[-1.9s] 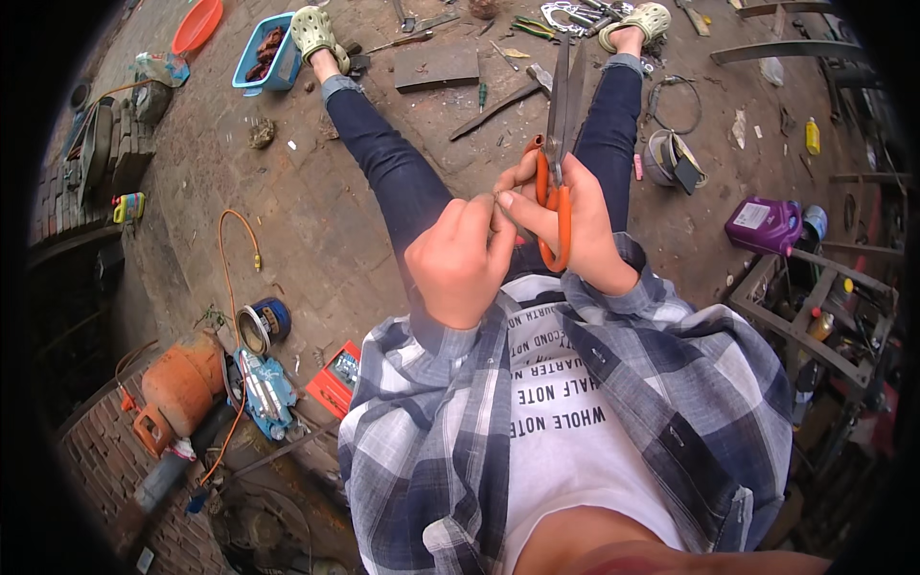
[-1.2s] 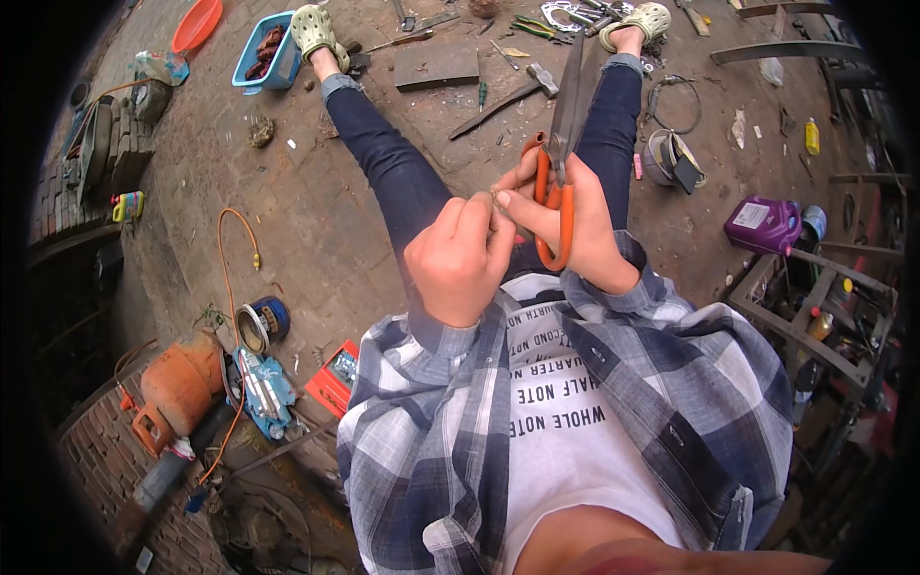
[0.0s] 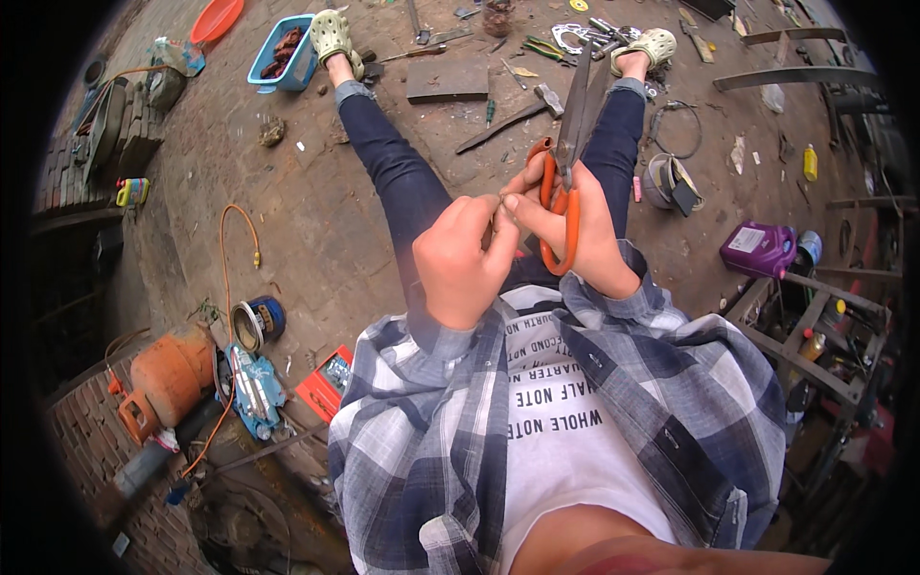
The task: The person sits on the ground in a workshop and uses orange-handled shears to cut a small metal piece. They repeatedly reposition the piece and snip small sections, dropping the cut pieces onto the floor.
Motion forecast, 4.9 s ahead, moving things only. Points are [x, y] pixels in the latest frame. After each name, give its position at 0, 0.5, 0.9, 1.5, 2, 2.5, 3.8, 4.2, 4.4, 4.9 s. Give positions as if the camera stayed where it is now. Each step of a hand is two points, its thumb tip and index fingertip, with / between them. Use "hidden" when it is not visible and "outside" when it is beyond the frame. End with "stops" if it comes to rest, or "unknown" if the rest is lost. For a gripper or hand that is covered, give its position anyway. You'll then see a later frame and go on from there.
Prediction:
orange-handled shears: [565, 162] [571, 160] [582, 154] [603, 139] [622, 138] [597, 145] [609, 123] [611, 126] [599, 146] [566, 189]
small metal piece: [502, 200] [510, 205] [510, 191] [526, 193] [509, 191] [513, 186] [513, 198] [516, 202] [490, 201] [447, 222]
left hand: [499, 212]/[498, 207] [510, 213]/[516, 223] [500, 202]/[506, 212] [513, 205]/[514, 197] [490, 201]/[499, 210] [503, 203]/[501, 202] [499, 210]/[506, 216] [504, 211]/[508, 216] [478, 210]/[483, 216] [432, 233]/[434, 232]
right hand: [510, 198]/[529, 179] [518, 199]/[533, 176] [520, 196]/[536, 168] [542, 187]/[557, 161] [555, 178]/[571, 151] [525, 185]/[548, 159] [528, 205]/[548, 166] [528, 209]/[545, 170] [531, 230]/[549, 162] [563, 228]/[586, 150]

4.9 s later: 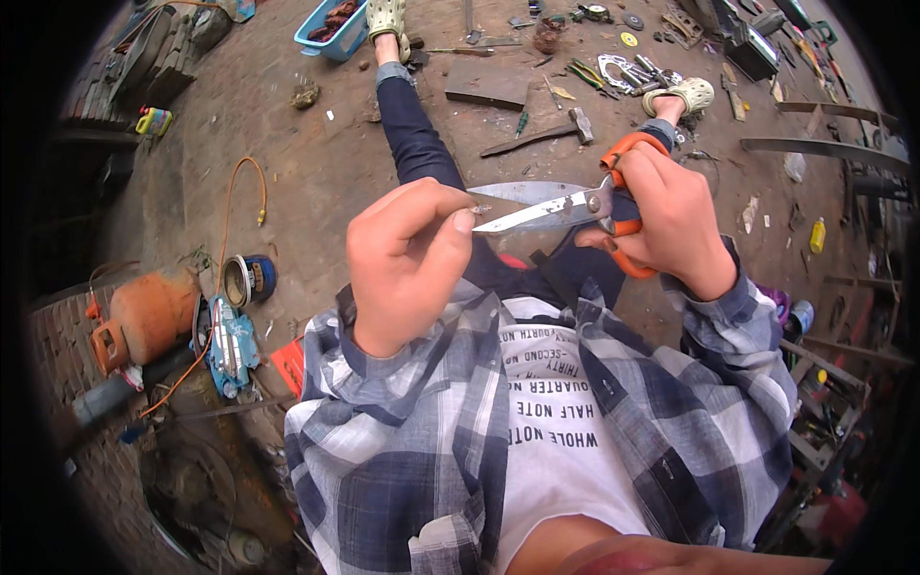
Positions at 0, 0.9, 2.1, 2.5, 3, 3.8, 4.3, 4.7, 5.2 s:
orange-handled shears: [592, 206] [595, 201] [575, 221] [572, 202] [573, 193] [569, 183] [568, 183] [565, 176] [552, 164]
small metal piece: [479, 210] [462, 220] [458, 187] [456, 190] [452, 191] [445, 180] [440, 172] [442, 169] [432, 149]
left hand: [463, 217]/[463, 217] [448, 233]/[446, 233] [444, 190]/[457, 196] [444, 195]/[455, 199] [439, 203]/[439, 206] [440, 192]/[442, 193] [429, 186]/[433, 179] [437, 182]/[434, 170] [426, 172]/[426, 153]
right hand: [581, 241]/[619, 173] [609, 203]/[642, 171] [557, 262]/[595, 237] [567, 241]/[600, 192] [576, 225]/[614, 182] [567, 211]/[602, 172] [555, 230]/[595, 184] [555, 220]/[596, 166] [543, 212]/[591, 163]

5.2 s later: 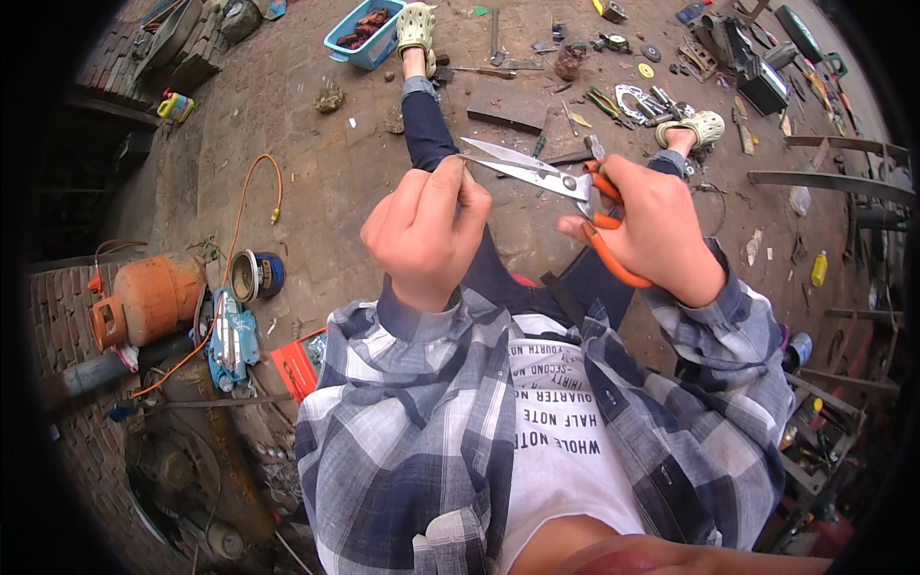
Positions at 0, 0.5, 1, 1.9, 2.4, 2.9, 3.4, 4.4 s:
orange-handled shears: [572, 184] [564, 172] [632, 121] [637, 143] [630, 125] [579, 154] [545, 182] [534, 217]
small metal piece: [464, 160] [470, 162] [520, 183] [541, 186] [535, 181] [526, 174] [514, 191] [510, 185]
left hand: [456, 182]/[459, 163] [465, 181]/[466, 173] [508, 192]/[513, 193] [527, 197]/[529, 192] [523, 187]/[532, 191] [516, 183]/[518, 180] [500, 191]/[503, 171] [504, 189]/[501, 178]
right hand: [561, 229]/[608, 186] [558, 200]/[603, 165] [555, 176]/[559, 154] [552, 183]/[569, 164] [584, 145]/[582, 146] [532, 217]/[572, 155] [525, 228]/[569, 158] [511, 240]/[533, 221]

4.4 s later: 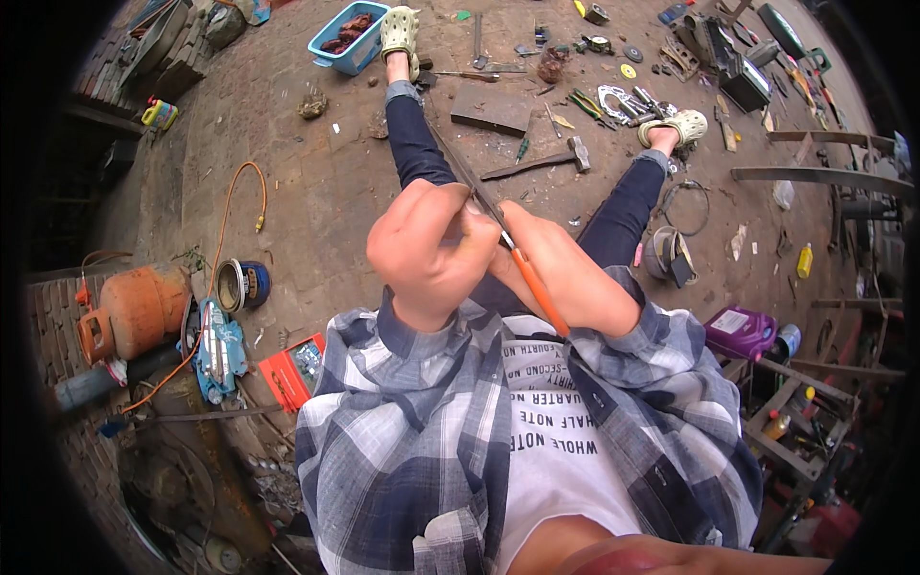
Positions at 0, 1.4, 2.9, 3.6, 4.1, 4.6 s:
orange-handled shears: [503, 233] [564, 157] [580, 140] [563, 162] [495, 211] [485, 213]
small metal piece: [474, 204] [492, 206] [509, 189] [485, 192] hidden hidden
left hand: [468, 208]/[464, 197] [481, 213]/[477, 212] [503, 197]/[503, 188] [487, 202]/[482, 206] [447, 209]/[438, 202] [439, 218]/[434, 209]
right hand: [479, 258]/[502, 237] [506, 204]/[514, 182] [519, 179]/[532, 159] [501, 200]/[521, 171] [490, 245]/[520, 187] [478, 244]/[510, 186]

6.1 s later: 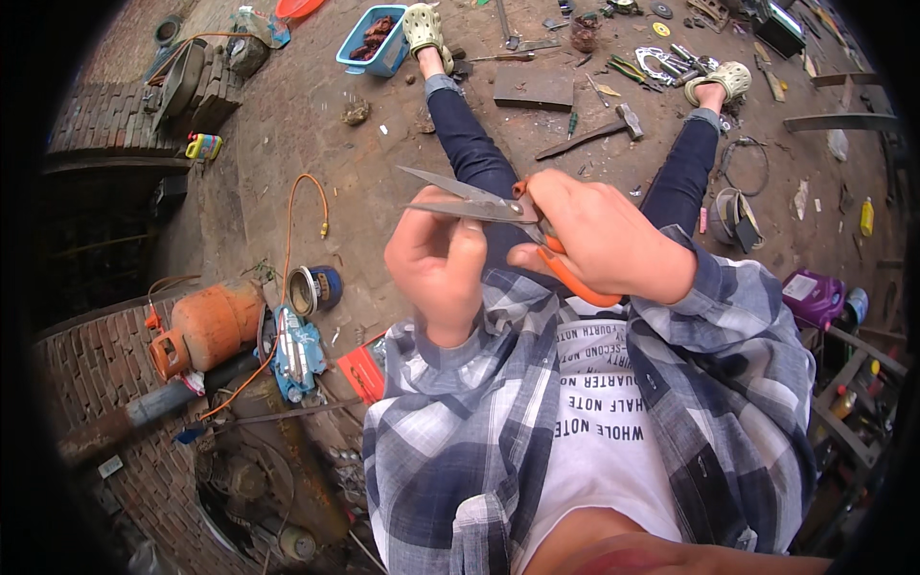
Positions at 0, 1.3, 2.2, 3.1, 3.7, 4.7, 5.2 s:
orange-handled shears: [520, 211] [517, 210] [540, 185] [527, 206] [527, 206] [532, 206] [532, 213]
small metal piece: [467, 218] [454, 218] [467, 199] hidden hidden hidden hidden
left hand: [471, 218]/[470, 213] [461, 217]/[464, 214] [468, 212]/[469, 210] [484, 205]/[483, 202] [483, 212]/[481, 202] [468, 205]/[467, 200] [470, 213]/[469, 210]
right hand: [516, 260]/[536, 197] [515, 268]/[536, 199] [534, 230]/[548, 176] [516, 257]/[541, 194] [516, 257]/[548, 187] [522, 258]/[555, 190] [525, 260]/[556, 192]

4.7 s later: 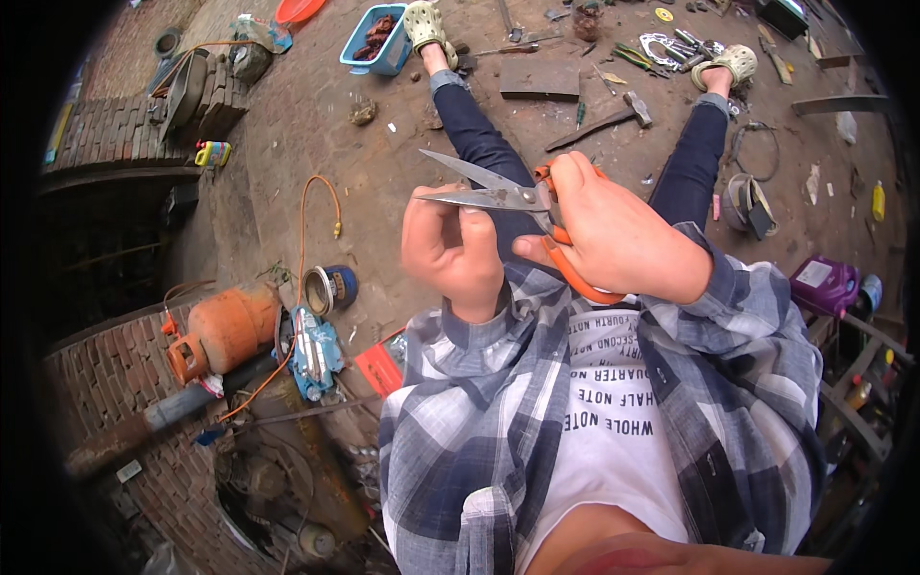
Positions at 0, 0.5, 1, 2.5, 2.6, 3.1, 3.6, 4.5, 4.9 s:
orange-handled shears: [532, 198] [532, 206] [535, 202] [570, 103] [567, 106] [582, 109] [588, 113] [613, 114] [607, 121]
small metal piece: hidden hidden hidden [504, 190] [512, 190] [526, 185] [523, 185] [533, 180] [525, 184]
left hand: [466, 202]/[465, 196] [468, 210]/[468, 206] [472, 207]/[475, 204] [504, 201]/[503, 206] [515, 201]/[511, 204] [525, 195]/[522, 202] [520, 195]/[519, 206] [526, 186]/[525, 195] [517, 186]/[523, 190]
right hand: [523, 252]/[554, 181] [526, 253]/[555, 184] [530, 254]/[558, 181] [521, 180]/[527, 170] [525, 186]/[527, 169] [538, 183]/[543, 158] [537, 189]/[544, 161] [545, 172]/[555, 153] [543, 174]/[550, 160]

